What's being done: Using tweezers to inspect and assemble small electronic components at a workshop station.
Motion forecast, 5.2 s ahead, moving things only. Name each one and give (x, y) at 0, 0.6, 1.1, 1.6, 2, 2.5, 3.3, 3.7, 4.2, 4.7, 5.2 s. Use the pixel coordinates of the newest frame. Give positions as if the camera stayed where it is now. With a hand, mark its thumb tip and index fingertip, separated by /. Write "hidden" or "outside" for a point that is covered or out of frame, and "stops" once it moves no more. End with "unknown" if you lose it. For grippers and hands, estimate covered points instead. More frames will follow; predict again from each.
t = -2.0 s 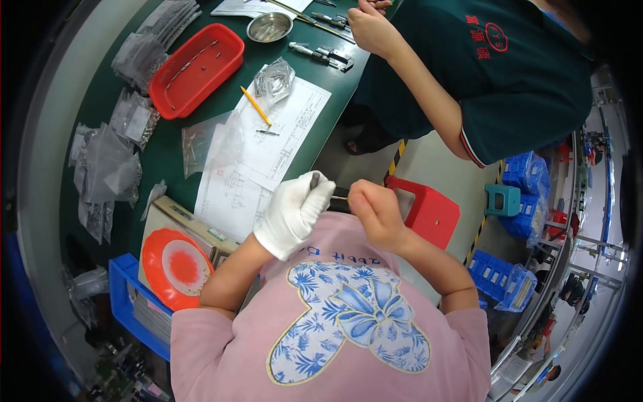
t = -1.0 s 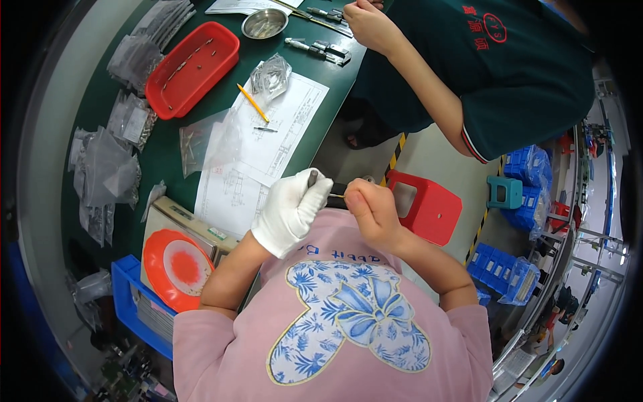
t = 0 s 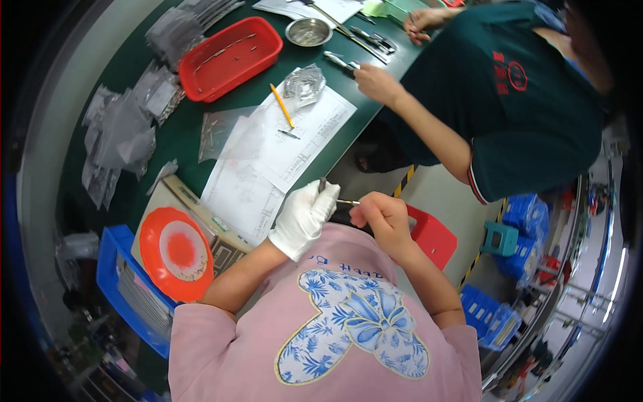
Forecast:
dark T-handle tool with thin metal shaft: (323, 191) (297, 221) (296, 227) (267, 228) (258, 245) (257, 223) (256, 228) (255, 231) (259, 226) (254, 228) (246, 247)
small silver metal sleeve: (355, 203) (331, 205) (308, 203) (287, 201) (286, 224) (289, 207) (293, 209) (289, 213) (288, 213) (291, 204) (283, 170)
left hand: (333, 184)/(328, 206) (300, 213)/(313, 230) (297, 226)/(311, 223) (264, 227)/(276, 222) (257, 238)/(275, 245) (260, 214)/(273, 228) (258, 218)/(271, 236) (256, 221)/(270, 238) (261, 218)/(273, 236) (256, 218)/(268, 235) (250, 237)/(262, 251)
right hand: (358, 206)/(357, 210) (329, 210)/(326, 205) (318, 211)/(318, 208) (284, 212)/(284, 209) (283, 227)/(281, 223) (285, 200)/(286, 206) (289, 211)/(287, 209) (284, 212)/(283, 211) (290, 212)/(285, 209) (287, 204)/(287, 200) (282, 172)/(283, 170)

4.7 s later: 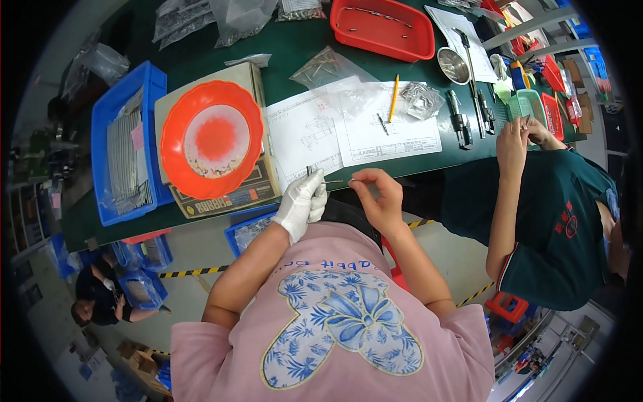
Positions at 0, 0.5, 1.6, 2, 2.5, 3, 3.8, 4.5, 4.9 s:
dark T-handle tool with thin metal shaft: (310, 176) (285, 186) (285, 190) (285, 186) (276, 193) (275, 183) (267, 185) (282, 187) (282, 194)
small silver metal sleeve: (352, 181) (350, 146) (362, 134) (369, 101) (376, 64) (381, 32) stops
left hand: (320, 169)/(318, 192) (297, 181)/(297, 201) (295, 185)/(297, 206) (292, 182)/(294, 202) (282, 188)/(286, 206) (282, 178)/(285, 199) (277, 178)/(280, 199) (292, 181)/(296, 211) (295, 188)/(295, 212)
right hand: (355, 179)/(357, 176) (353, 149)/(355, 148) (361, 139)/(367, 142) (384, 134)/(386, 138) (397, 48)/(399, 48) (420, 108)/(421, 108) (422, 104)/(424, 106) (339, 197)/(337, 183) (337, 206)/(336, 196)

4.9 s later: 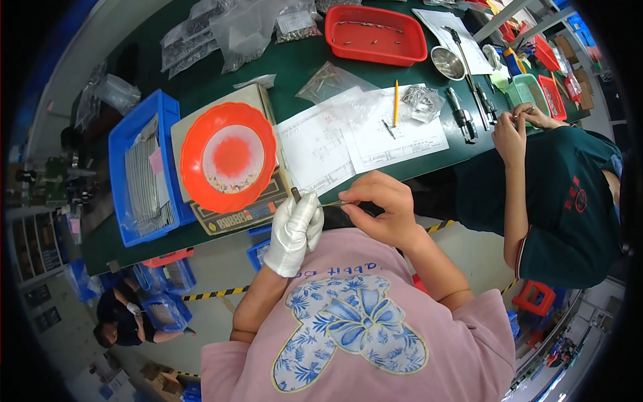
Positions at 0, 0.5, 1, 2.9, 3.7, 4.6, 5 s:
dark T-handle tool with thin metal shaft: (298, 200) (299, 204) (302, 206) (305, 211) (301, 210) (302, 207) (307, 210)
small silver metal sleeve: (347, 202) (344, 208) (346, 215) (349, 217) (342, 213) (343, 215) hidden
left hand: (309, 193)/(311, 216) (311, 196)/(311, 217) (314, 199)/(312, 219) (317, 205)/(316, 227) (315, 204)/(314, 224) (312, 201)/(313, 221) (320, 206)/(320, 223)
right hand: (350, 207)/(348, 197) (349, 211)/(348, 203) (345, 220)/(352, 216) (350, 216)/(357, 218) (346, 209)/(353, 214) (343, 220)/(350, 213) (342, 229)/(353, 222)

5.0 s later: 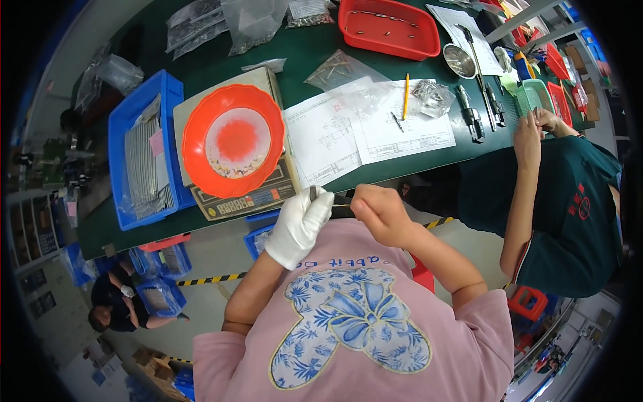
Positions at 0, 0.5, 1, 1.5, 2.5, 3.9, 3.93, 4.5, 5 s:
dark T-handle tool with thin metal shaft: (314, 198) (326, 204) (335, 210) (326, 199) (328, 196) (317, 192) stops
left hand: (329, 194)/(327, 212) (319, 190)/(341, 202) (324, 190)/(345, 205) (342, 211)/(349, 202) (321, 190)/(324, 167) (320, 184)/(333, 187) (321, 185)/(334, 188) (320, 185)/(333, 188) (323, 193)/(324, 209)
right hand: (349, 219)/(360, 212) (351, 208)/(367, 208) (354, 211)/(369, 212) (361, 201)/(374, 204) (362, 194)/(374, 199) (359, 199)/(366, 195) (359, 199)/(366, 195) (358, 201)/(365, 196) (355, 196)/(363, 205)

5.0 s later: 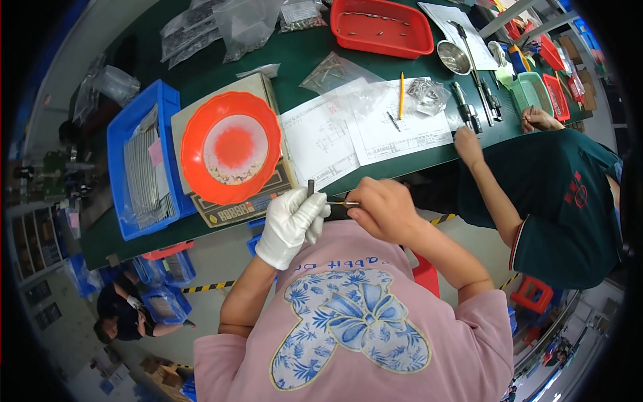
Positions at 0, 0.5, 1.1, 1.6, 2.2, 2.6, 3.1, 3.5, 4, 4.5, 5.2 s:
dark T-handle tool with thin metal shaft: (311, 195) (312, 196) (314, 202) (319, 209) (316, 190) (362, 178) (444, 239) (452, 257) (402, 229) (369, 191) (383, 180)
small silver metal sleeve: (352, 204) (351, 210) (347, 209) (343, 209) hidden hidden hidden hidden (417, 234) (394, 198) (413, 190)
left hand: (320, 196)/(322, 212) (321, 200)/(323, 215) (325, 201)/(324, 211) (319, 199)/(320, 210) (322, 191)/(324, 211) (362, 181)/(363, 178) (438, 248)/(428, 246) (452, 267)/(437, 269) (410, 232)/(397, 236) (383, 194)/(373, 197) (397, 179)/(394, 196)
right hand: (352, 199)/(361, 206) (352, 212)/(362, 207) (347, 219)/(358, 216) (346, 211)/(354, 221) (346, 217)/(359, 213) (388, 215)/(393, 218) (440, 256)/(439, 260) (440, 275)/(442, 278) (420, 236)/(417, 248) (403, 187)/(410, 213) (412, 196)/(418, 194)

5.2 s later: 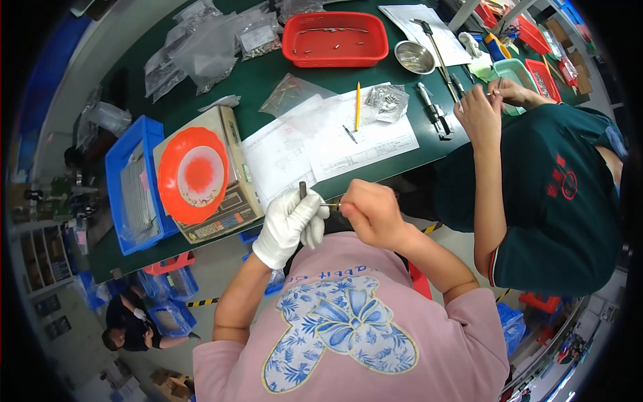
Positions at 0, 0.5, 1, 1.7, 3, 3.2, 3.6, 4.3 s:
dark T-handle tool with thin metal shaft: (304, 198) (297, 208) (287, 203) (284, 199) (283, 192) stops
small silver metal sleeve: (341, 205) (326, 207) (319, 204) (320, 195) (318, 187) stops
left hand: (316, 196)/(321, 212) (304, 205)/(311, 218) (292, 198)/(305, 216) (291, 195)/(304, 211) (290, 188)/(302, 203) stops
right hand: (339, 210)/(347, 208) (329, 217)/(334, 220) (324, 204)/(325, 203) (322, 195)/(323, 191) (321, 177)/(318, 186) (322, 191)/(321, 194) stops

